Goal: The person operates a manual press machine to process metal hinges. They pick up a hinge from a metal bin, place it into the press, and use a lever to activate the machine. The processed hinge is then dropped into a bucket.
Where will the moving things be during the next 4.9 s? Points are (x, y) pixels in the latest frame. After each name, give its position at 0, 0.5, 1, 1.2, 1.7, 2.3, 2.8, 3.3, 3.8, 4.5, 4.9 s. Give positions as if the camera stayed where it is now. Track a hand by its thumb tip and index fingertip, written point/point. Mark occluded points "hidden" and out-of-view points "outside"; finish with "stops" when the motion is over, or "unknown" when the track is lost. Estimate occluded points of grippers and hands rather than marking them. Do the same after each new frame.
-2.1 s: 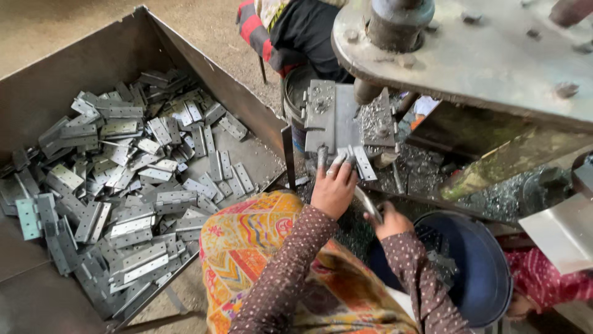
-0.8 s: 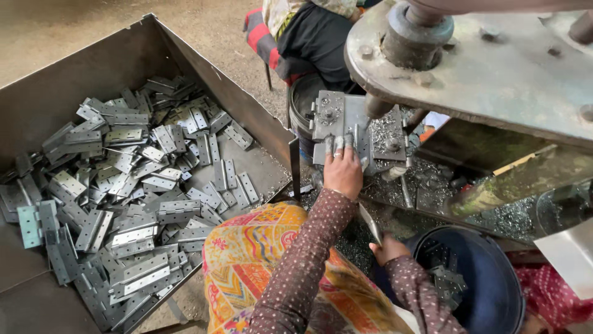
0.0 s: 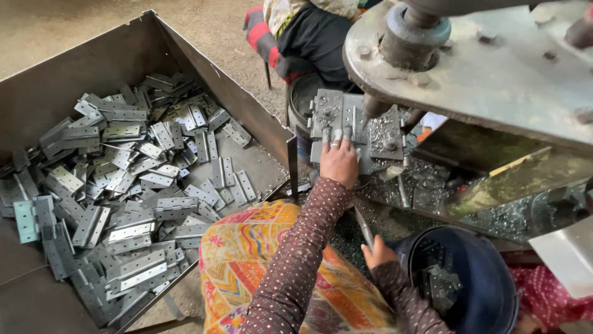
metal press lever: (360, 221) (364, 216) (377, 206) (377, 204) (377, 215) (366, 212) (368, 209) (368, 214) (368, 215) (363, 222) (361, 225)
steel hinge: (353, 124) (352, 112) (357, 113) (357, 113) (357, 113) (357, 113) (357, 113) (357, 113) (356, 98) hidden hidden
steel hinge: hidden hidden (190, 219) (185, 216) (231, 168) (355, 144) (358, 143) (358, 138) (357, 130) (358, 122) (356, 116)
left hand: (355, 152)/(348, 147) (353, 158)/(350, 159) (198, 233)/(204, 209) (199, 229)/(202, 212) (233, 180)/(227, 167) (362, 157)/(350, 145) (360, 164)/(351, 153) (357, 163)/(353, 152) (359, 157)/(355, 150) (358, 148)/(350, 139) (356, 143)/(351, 142)
right hand: (360, 243)/(375, 236) (364, 244)/(378, 242) (380, 239)/(395, 239) (383, 235)/(398, 238) (378, 237)/(393, 235) (368, 237)/(385, 233) (372, 236)/(387, 231) (371, 240)/(386, 233) (372, 244)/(387, 239) (363, 247)/(377, 241) (362, 246)/(375, 241)

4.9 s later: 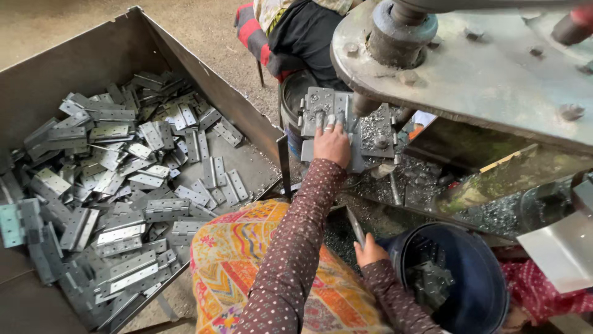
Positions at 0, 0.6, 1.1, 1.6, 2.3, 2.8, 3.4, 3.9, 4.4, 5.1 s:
metal press lever: (353, 221) (359, 209) (359, 203) (360, 207) (355, 215) (356, 211) (358, 205) (368, 210) (378, 206) (364, 209)
steel hinge: (346, 111) (367, 173) (335, 138) (348, 142) (347, 131) (348, 120) (345, 108) stops
steel hinge: (120, 233) (120, 233) (120, 233) (120, 233) (120, 233) (120, 233) (120, 233) (120, 233) (120, 234) (305, 144)
left hand: (346, 139)/(341, 138) (355, 178)/(356, 170) (337, 158)/(327, 143) (356, 160)/(341, 161) (344, 159)/(341, 150) (347, 144)/(342, 138) (343, 138)/(341, 135) (303, 162)/(299, 149) (153, 226)/(138, 216) (297, 143)/(275, 127)
right hand: (354, 242)/(367, 237) (358, 228)/(374, 224) (359, 227)/(377, 224) (359, 229)/(378, 226) (353, 236)/(367, 230) (356, 235)/(371, 228) (361, 235)/(376, 232) (366, 235)/(379, 233) (381, 235)/(396, 236) (365, 234)/(382, 231)

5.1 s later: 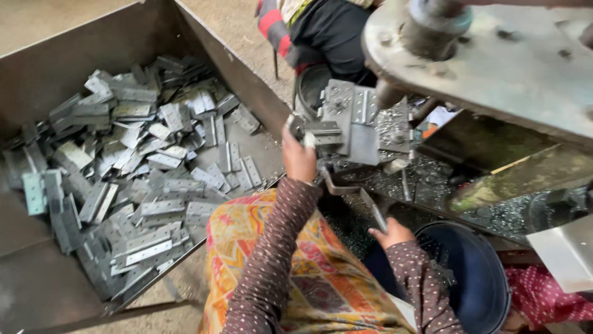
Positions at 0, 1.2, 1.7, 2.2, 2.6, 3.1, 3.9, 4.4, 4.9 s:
steel hinge: (364, 106) (364, 106) (364, 106) (363, 90) hidden hidden hidden hidden hidden
steel hinge: (320, 134) (362, 134) (364, 126) (361, 121) (365, 115) (365, 115) (369, 163) (353, 132) (366, 132)
left hand: (310, 135)/(290, 118) (362, 147)/(356, 131) (367, 142)/(359, 136) (360, 142)/(358, 138) (361, 146)/(359, 139) (365, 141)/(356, 129) (359, 177)/(358, 163) (359, 158)/(363, 136) (379, 151)/(363, 129)

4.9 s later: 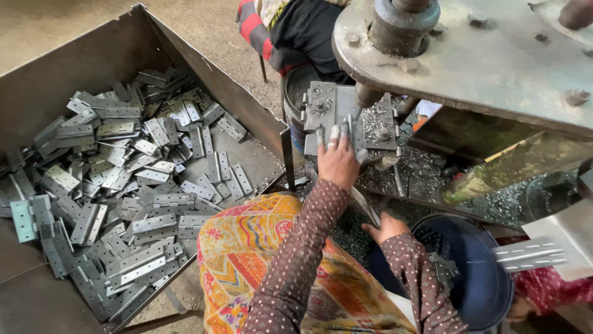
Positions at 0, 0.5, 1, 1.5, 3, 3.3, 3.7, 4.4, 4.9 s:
metal press lever: (363, 204) (363, 212) (359, 213) (360, 214) (376, 199) (373, 196) (367, 202) (366, 210) (364, 211)
steel hinge: (350, 133) (351, 130) (349, 130) (349, 122) (353, 105) stops
steel hinge: (142, 266) (142, 266) (142, 266) (142, 266) (142, 254) (141, 241) (320, 139) (356, 136) (352, 133)
left hand: (365, 150)/(348, 130) (347, 152)/(343, 138) (346, 154)/(343, 143) (346, 146)/(343, 138) (156, 269)/(156, 244) (161, 242)/(167, 227) (333, 155)/(339, 134) (354, 155)/(349, 140) (352, 153)/(347, 140)
right hand: (363, 227)/(384, 223) (362, 231)/(377, 230) (357, 236)/(371, 232) (359, 235)/(374, 233) (379, 227)/(395, 231) (374, 223)/(389, 226) (371, 227)/(386, 223) (369, 234)/(384, 229) (366, 231)/(379, 229)

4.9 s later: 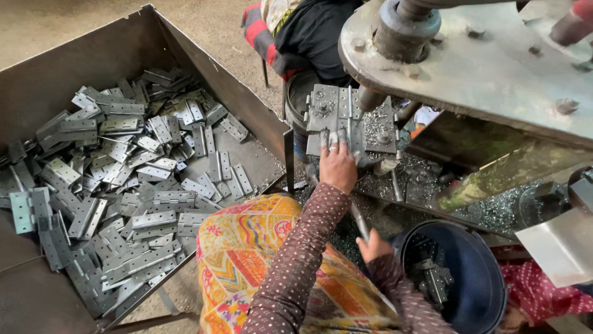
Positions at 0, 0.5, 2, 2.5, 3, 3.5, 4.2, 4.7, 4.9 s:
metal press lever: (358, 216) (356, 216) (363, 208) (359, 210) (358, 209) (360, 205) (357, 217) (361, 212) (368, 210)
steel hinge: (349, 135) (350, 127) (355, 166) (343, 140) (350, 137) (351, 122) (352, 118) (353, 107) (353, 115)
left hand: (348, 157)/(344, 144) (349, 143)/(347, 135) (351, 187)/(349, 177) (352, 156)/(354, 138) (356, 157)/(345, 140) (349, 147)/(346, 140) (351, 144)/(345, 135) (352, 150)/(350, 150) (286, 167)/(286, 152)
right hand: (359, 236)/(372, 235) (357, 237)/(371, 235) (359, 230)/(378, 227) (360, 232)/(378, 230) (360, 234)/(377, 232) (361, 235)/(376, 235) (357, 237)/(370, 232) (361, 238)/(372, 237) (368, 235)/(384, 238)

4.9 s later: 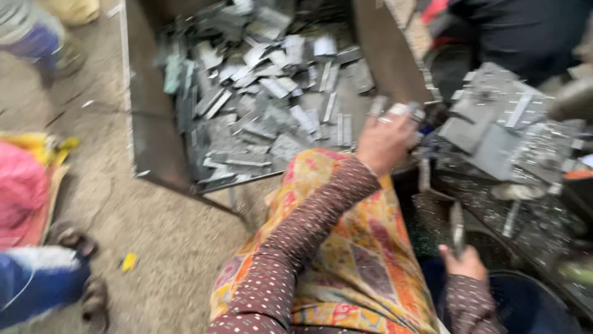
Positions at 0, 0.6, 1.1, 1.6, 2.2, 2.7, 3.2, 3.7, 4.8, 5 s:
metal press lever: (456, 221) (464, 213) (458, 218) (455, 223) (444, 223) (440, 226) (431, 229) (431, 228) (453, 218) (454, 224)
steel hinge: (520, 110) (520, 110) (520, 110) (520, 110) (520, 110) (522, 94) hidden hidden hidden hidden
steel hinge: (246, 161) (239, 160) (286, 148) (526, 170) (518, 143) (521, 132) (521, 123) (529, 112) (515, 147) (521, 159)
left hand: (402, 137)/(412, 121) (242, 172)/(246, 156) (280, 153)/(289, 135) (499, 188)/(480, 166) (481, 158)/(484, 136) (486, 148)/(482, 142) (483, 148)/(478, 144) (489, 140)/(480, 139) (484, 158)/(474, 124) (487, 181)/(476, 156)
right hand: (443, 245)/(458, 257) (451, 242)/(470, 254) (447, 242)/(466, 250) (442, 237)/(466, 246) (433, 246)/(446, 252) (430, 247)/(448, 250) (425, 247)/(438, 252) (424, 247)/(441, 250) (443, 238)/(463, 245) (442, 239)/(463, 247)

